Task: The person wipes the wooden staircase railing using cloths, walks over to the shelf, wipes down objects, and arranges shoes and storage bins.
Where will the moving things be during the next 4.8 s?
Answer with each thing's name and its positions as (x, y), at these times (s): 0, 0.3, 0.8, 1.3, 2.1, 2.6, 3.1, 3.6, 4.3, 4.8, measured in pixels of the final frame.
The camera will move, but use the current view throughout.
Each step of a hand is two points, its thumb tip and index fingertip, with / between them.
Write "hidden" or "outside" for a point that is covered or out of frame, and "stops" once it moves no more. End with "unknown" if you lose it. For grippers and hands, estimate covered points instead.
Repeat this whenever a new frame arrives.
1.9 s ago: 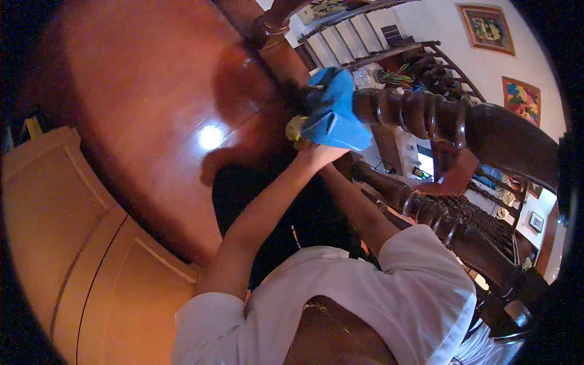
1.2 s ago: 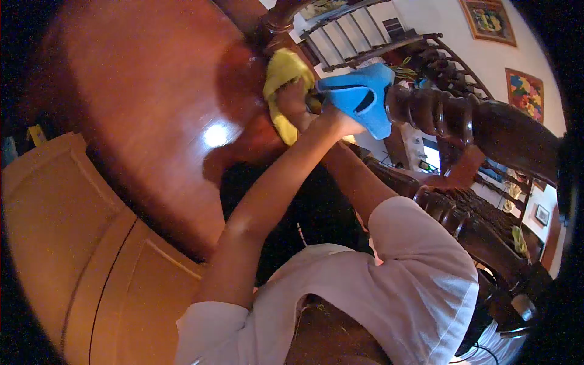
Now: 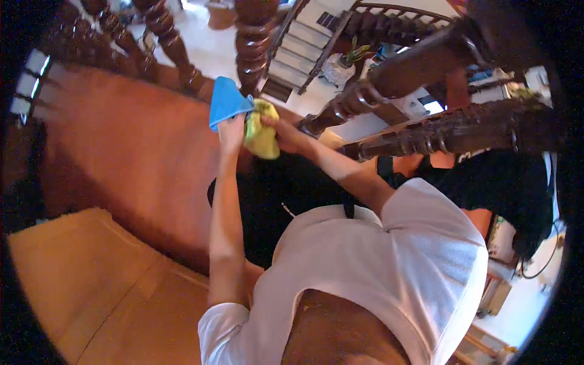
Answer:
blue cloth: (226, 100) outside (337, 91) outside (344, 100) (390, 106) (405, 110) (476, 70) (474, 83) (518, 143)
yellow-green cloth: (261, 130) (433, 154) (433, 81) (470, 57) (372, 103) (321, 136) (481, 175) (471, 160) (518, 180) (497, 178)
left hand: (245, 104)/(239, 98) (398, 25)/(380, 5) (360, 98)/(353, 86) (472, 46)/(460, 6) (372, 114)/(366, 99) (404, 90)/(398, 75) (427, 114)/(407, 103) (516, 47)/(480, 33) (517, 62)/(484, 34) (525, 143)/(520, 132)
right hand: (264, 114)/(253, 118) (484, 159)/(467, 113) (430, 71)/(433, 56) (501, 34)/(485, 4) (361, 103)/(352, 91) (304, 125)/(306, 117) (466, 161)/(468, 147) (452, 155)/(454, 147) (538, 163)/(537, 148) (497, 173)/(498, 161)

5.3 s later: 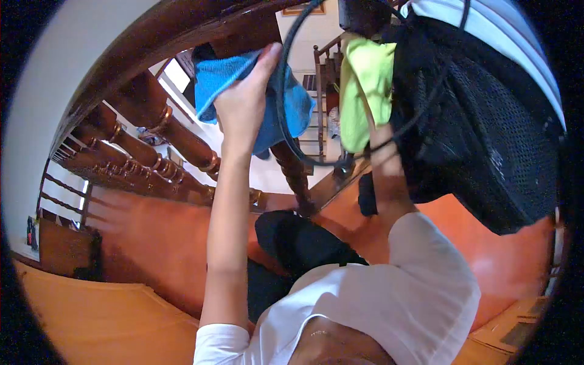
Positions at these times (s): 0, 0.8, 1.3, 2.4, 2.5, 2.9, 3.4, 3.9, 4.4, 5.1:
blue cloth: (242, 87) (291, 132) (282, 123) (292, 162) (295, 166) (205, 133) (284, 156) (299, 122) (308, 138) (305, 141)
yellow-green cloth: (365, 87) (391, 43) (370, 113) (359, 136) (359, 141) (296, 141) (318, 187) (307, 171) (312, 194) (318, 194)
left hand: (276, 54)/(268, 53) (294, 104)/(287, 96) (279, 88)/(272, 84) (281, 144)/(283, 138) (288, 144)/(283, 139) (232, 133)/(229, 136) (301, 184)/(303, 154) (308, 142)/(304, 123) (305, 143)/(308, 135) (302, 148)/(304, 138)
right hand: (362, 67)/(359, 52) (372, 3)/(380, 12) (363, 107)/(374, 86) (357, 117)/(362, 111) (351, 119)/(357, 110) (278, 148)/(284, 123) (303, 181)/(303, 166) (282, 177)/(284, 161) (303, 190)/(301, 184) (313, 187)/(315, 185)

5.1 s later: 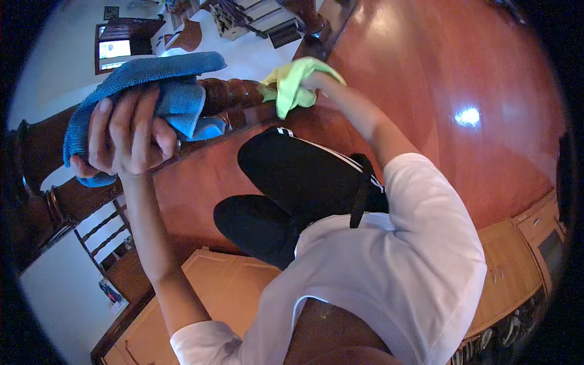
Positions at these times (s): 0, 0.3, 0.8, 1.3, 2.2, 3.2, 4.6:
blue cloth: (155, 91) (151, 92) (157, 87) (160, 85) (146, 99) hidden outside
yellow-green cloth: (295, 82) (309, 74) (307, 85) (316, 83) (318, 5) outside (328, 27)
left hand: (153, 112)/(153, 85) (151, 112)/(153, 87) (156, 109)/(156, 87) (163, 102)/(158, 79) (157, 116)/(153, 105) unknown
right hand: (283, 78)/(285, 72) (282, 81)/(285, 79) (293, 85)/(295, 78) (296, 79)/(293, 75) (273, 2)/outside outside (314, 25)/(313, 18)

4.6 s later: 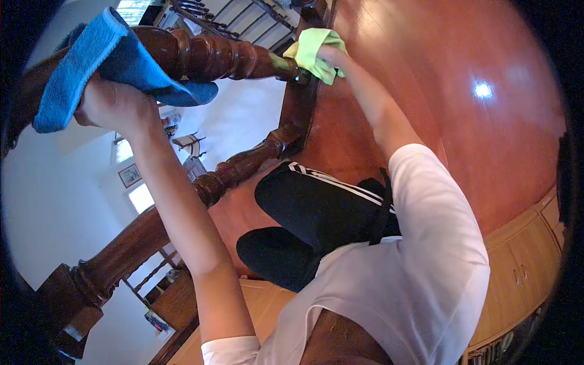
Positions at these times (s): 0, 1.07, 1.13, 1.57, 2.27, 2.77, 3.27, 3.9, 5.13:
blue cloth: (109, 64) (116, 57) (115, 57) (128, 54) (142, 69) (160, 74) (183, 76) hidden (199, 244)
yellow-green cloth: (315, 50) (310, 33) (311, 29) (327, 38) (324, 81) (319, 80) (312, 64) (305, 71) (202, 157)
left hand: (83, 54)/(85, 46) (83, 50)/(82, 42) (88, 49)/(87, 42) (90, 52)/(87, 32) (99, 62)/(97, 53) (102, 60)/(100, 55) (114, 62)/(110, 62) unknown
right hand: (300, 52)/(298, 44) (303, 40)/(304, 30) (303, 40)/(304, 31) (304, 49)/(309, 40) (305, 92)/(305, 79) (299, 84)/(302, 65) (305, 66)/(303, 58) (278, 80)/(285, 59) (199, 182)/(196, 164)

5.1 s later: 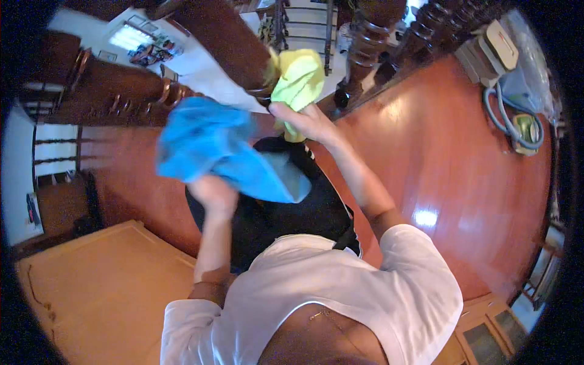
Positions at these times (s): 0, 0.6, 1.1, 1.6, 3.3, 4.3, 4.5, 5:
blue cloth: (219, 146) (137, 98) (167, 97) (189, 97) (207, 84) hidden hidden hidden
yellow-green cloth: (297, 84) (267, 92) (217, 128) (268, 110) (230, 142) (269, 132) (277, 144) (275, 148)
left hand: (193, 149)/(198, 124) (159, 81)/(143, 77) (167, 87)/(160, 82) (183, 86)/(171, 88) (190, 91)/(182, 87) (190, 92)/(173, 89) stops
right hand: (277, 97)/(273, 83) (255, 90)/(271, 72) (209, 135)/(215, 132) (258, 124)/(254, 116) (235, 141)/(237, 133) (261, 128)/(267, 123) (271, 132)/(279, 132) (272, 141)/(277, 138)

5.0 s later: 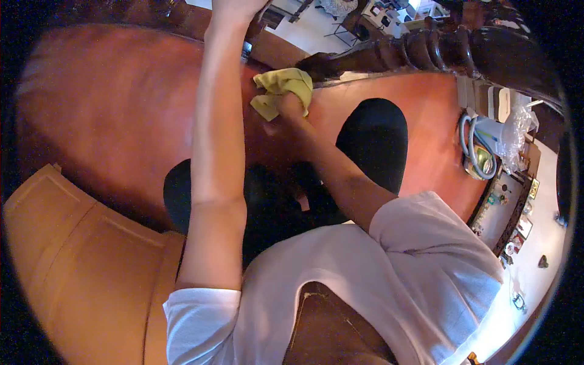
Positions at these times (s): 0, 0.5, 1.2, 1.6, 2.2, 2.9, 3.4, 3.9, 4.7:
right hand: (280, 80)/(284, 77) (297, 79)/(297, 82) unknown

